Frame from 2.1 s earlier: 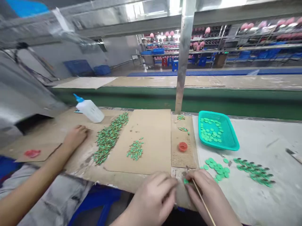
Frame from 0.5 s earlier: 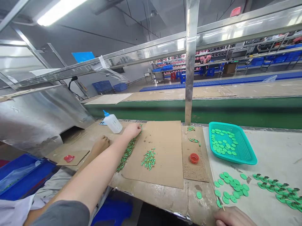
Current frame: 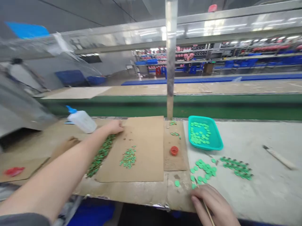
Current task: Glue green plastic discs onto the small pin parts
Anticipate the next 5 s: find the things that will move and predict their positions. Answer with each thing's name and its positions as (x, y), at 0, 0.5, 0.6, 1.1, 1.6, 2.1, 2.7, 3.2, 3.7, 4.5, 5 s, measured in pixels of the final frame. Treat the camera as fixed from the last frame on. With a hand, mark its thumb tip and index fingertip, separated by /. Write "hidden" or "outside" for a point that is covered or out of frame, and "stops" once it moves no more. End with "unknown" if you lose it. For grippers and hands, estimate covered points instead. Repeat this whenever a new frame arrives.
thin wooden glue applicator stick: (205, 204) (201, 191) (204, 188) (201, 199) (198, 202) (200, 200) (191, 190) (200, 180) (199, 171) (200, 171) (207, 176)
small green and gold pin part: hidden hidden hidden (153, 163) (170, 183) (170, 186) (169, 179) (177, 177) (179, 175) (180, 177) (182, 177)
left hand: (128, 130)/(123, 130) (128, 127)/(123, 128) (128, 128)/(123, 129) (151, 162)/(148, 163) (169, 183)/(167, 181) (167, 182)/(165, 183) (165, 178)/(168, 181) (174, 175)/(178, 176) (174, 175)/(178, 176) (175, 179)/(180, 178) (178, 179)/(182, 178)
right hand: (194, 199)/(191, 203) (193, 179)/(189, 177) (195, 174)/(193, 176) (183, 181)/(176, 181) (173, 195)/(171, 186) (186, 188)/(182, 188) (186, 182)/(179, 179) (203, 178)/(196, 175) (199, 175)/(195, 174) (200, 176)/(197, 175) (205, 182)/(207, 189)

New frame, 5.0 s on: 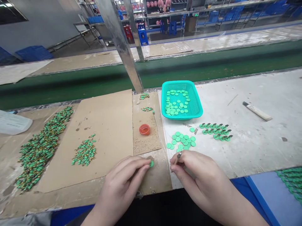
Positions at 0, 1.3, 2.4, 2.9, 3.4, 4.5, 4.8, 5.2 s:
thin wooden glue applicator stick: (178, 158) (166, 154) (159, 155) (158, 155) (156, 155) (160, 166) (154, 167) (170, 161)
right hand: (176, 165)/(177, 175) (157, 159)/(163, 166) (151, 158)/(164, 169) (149, 159)/(162, 168) (150, 158)/(161, 168) (148, 170)/(156, 179) (146, 167)/(156, 180) (159, 162)/(165, 174)

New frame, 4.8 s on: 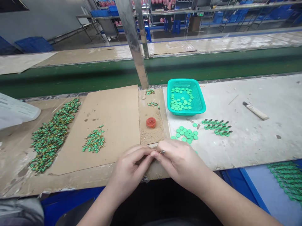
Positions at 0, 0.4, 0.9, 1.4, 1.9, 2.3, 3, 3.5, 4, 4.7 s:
thin wooden glue applicator stick: (162, 152) (177, 148) (169, 149) (157, 150) (187, 151) (186, 159) (186, 161) (185, 161) (196, 175) (249, 196)
green plastic disc: hidden (158, 153) (157, 154) (155, 156) (154, 157) (149, 183) (151, 207) outside (177, 158) hidden
small green and gold pin part: hidden (157, 152) (155, 153) (154, 153) (152, 154) (146, 176) (147, 197) (145, 215) (173, 154) hidden
left hand: (152, 153)/(156, 157) (153, 153)/(157, 154) (154, 153)/(157, 156) (152, 153)/(155, 159) (151, 151)/(152, 154) (147, 169)/(145, 174) (146, 190)/(146, 191) (142, 205)/(150, 200) (174, 156)/(169, 151) (211, 125)/(213, 126)
right hand: (155, 152)/(164, 163) (167, 148)/(171, 159) (160, 152)/(166, 161) (153, 152)/(162, 164) (181, 147)/(182, 157) (179, 157)/(180, 166) (180, 158)/(180, 167) (180, 160)/(181, 169) (191, 172)/(192, 181) (243, 190)/(240, 199)

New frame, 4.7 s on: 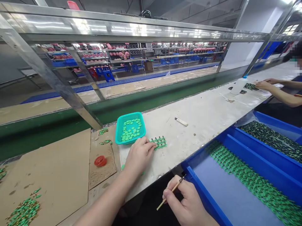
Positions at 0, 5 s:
left hand: (152, 146)/(156, 146) outside

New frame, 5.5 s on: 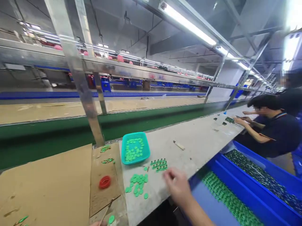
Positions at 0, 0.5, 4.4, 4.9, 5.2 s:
knife with pale wrapped handle: (179, 146) hidden (158, 200) (158, 200) (158, 195)

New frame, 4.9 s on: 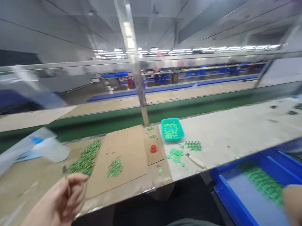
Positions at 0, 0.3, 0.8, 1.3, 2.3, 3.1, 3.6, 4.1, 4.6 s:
thin wooden glue applicator stick: (90, 187) (131, 189) (167, 190) (167, 189) (171, 197) (165, 206) (166, 207) (166, 208) (164, 213)
knife with pale wrapped handle: (195, 161) (195, 158) (191, 171) (174, 179) (182, 186) (178, 204) (175, 207) (177, 204) (179, 200)

